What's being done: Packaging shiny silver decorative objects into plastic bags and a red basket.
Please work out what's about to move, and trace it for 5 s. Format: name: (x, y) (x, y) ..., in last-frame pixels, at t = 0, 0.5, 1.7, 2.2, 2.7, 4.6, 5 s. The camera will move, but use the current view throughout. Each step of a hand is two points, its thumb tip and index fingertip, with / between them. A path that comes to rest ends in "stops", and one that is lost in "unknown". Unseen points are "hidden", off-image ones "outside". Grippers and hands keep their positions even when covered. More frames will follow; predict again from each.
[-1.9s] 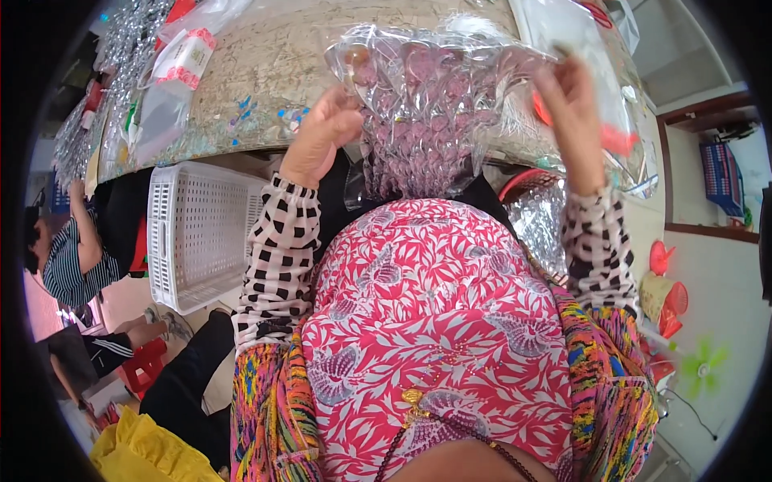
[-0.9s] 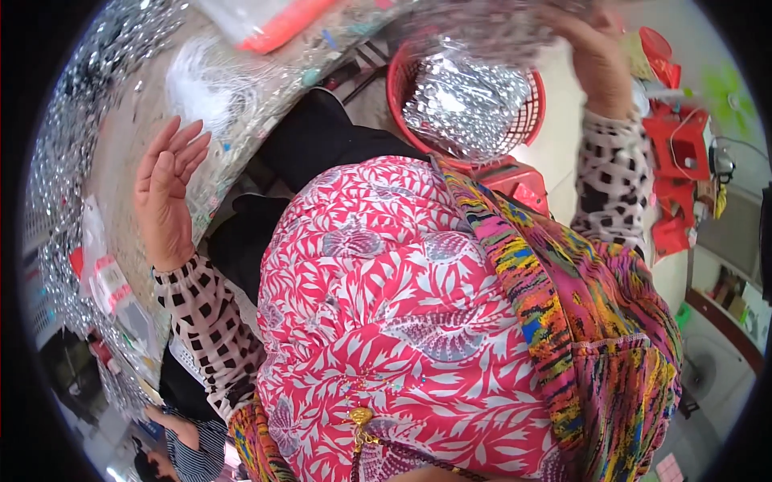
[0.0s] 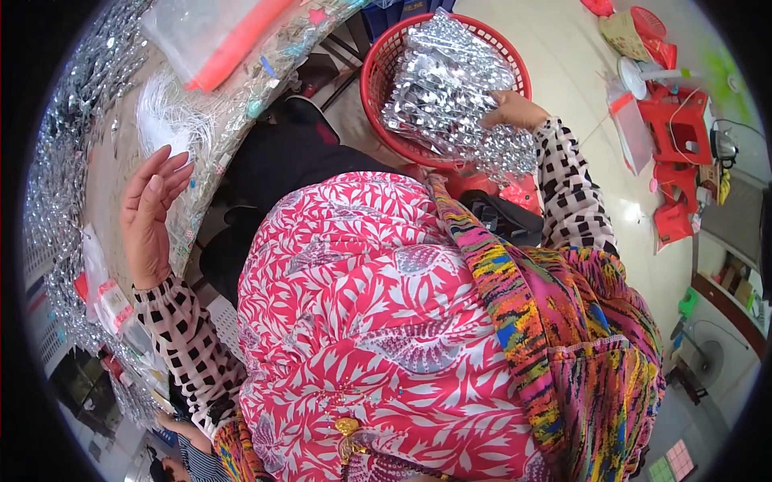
clear plastic bag of silver spirals: (464, 111) (448, 110) (451, 89) (441, 76) stops
right hand: (489, 125)/(490, 110) (462, 156)/(461, 130) (458, 117)/(454, 131) (466, 97)/(454, 101) unknown

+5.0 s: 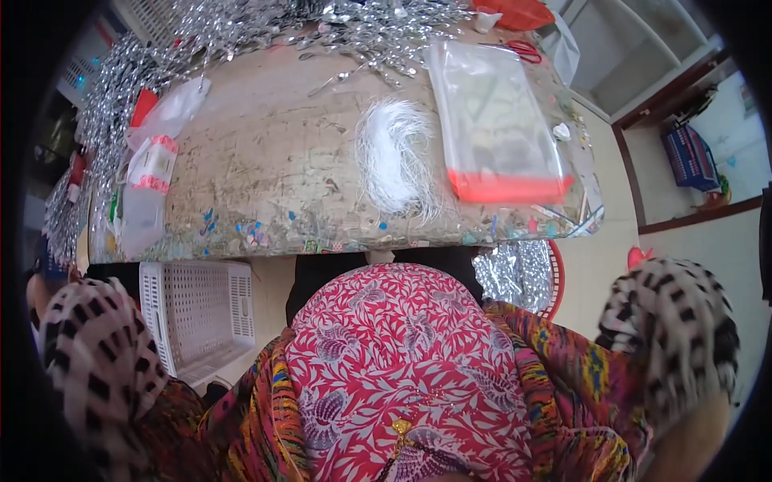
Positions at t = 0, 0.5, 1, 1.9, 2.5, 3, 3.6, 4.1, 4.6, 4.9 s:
bunch of twisted silver strips: hidden hidden hidden (327, 84) (319, 86) (329, 101) (327, 93) (318, 93) stops
left hand: (149, 429)/(61, 361) (298, 193)/(285, 149) (282, 204)/(279, 186) (308, 106)/(320, 104) (250, 88)/(271, 83) (287, 77)/(307, 74) (285, 75)/(303, 74) (292, 71)/(304, 70) stops

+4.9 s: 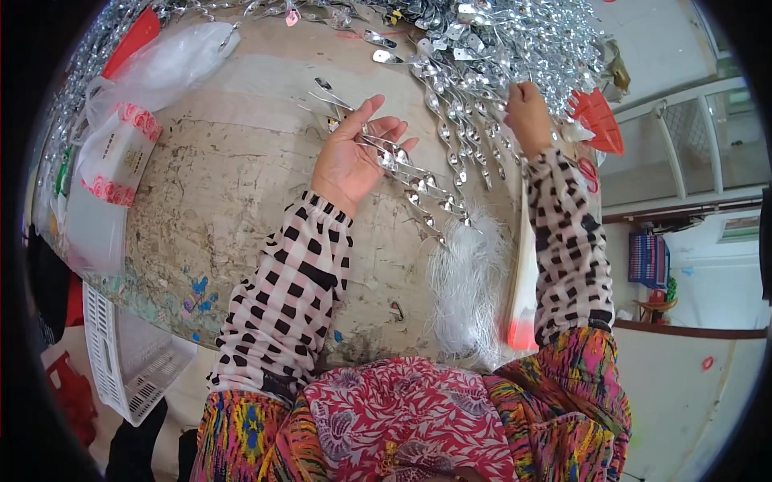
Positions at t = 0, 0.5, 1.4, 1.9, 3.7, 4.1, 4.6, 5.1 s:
left hand: (366, 106)/(380, 101) (362, 107)/(374, 105) (363, 106)/(365, 110) (363, 107)/(373, 104) stops
right hand: (507, 87)/(508, 91) (440, 101)/(443, 96) (433, 128)/(437, 135) (422, 134)/(424, 128) (453, 130)/(460, 129) (454, 111)/(462, 107) (455, 102)/(463, 102) (419, 131)/(417, 119)

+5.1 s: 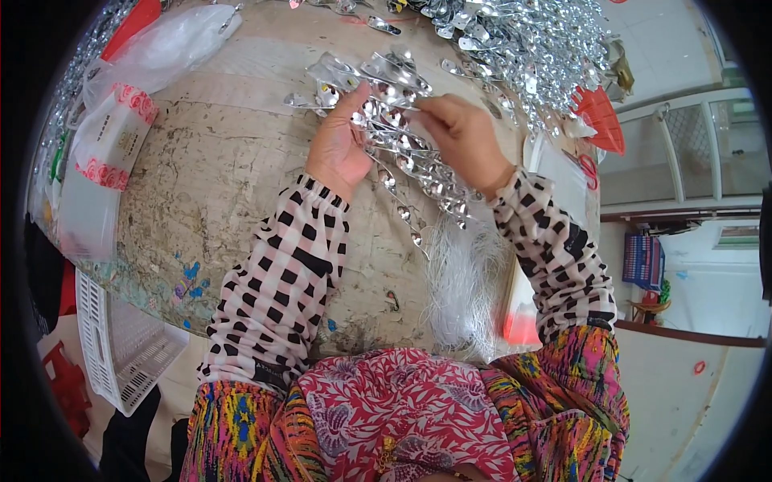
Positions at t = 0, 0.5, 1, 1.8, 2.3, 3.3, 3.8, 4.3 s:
right hand: (425, 117)/(423, 105) (440, 99)/(444, 93) (448, 96)/(448, 92) (428, 116)/(430, 110) (436, 105)/(432, 105) (441, 106)/(435, 96) (426, 112)/(418, 105) (445, 100)/(449, 93)

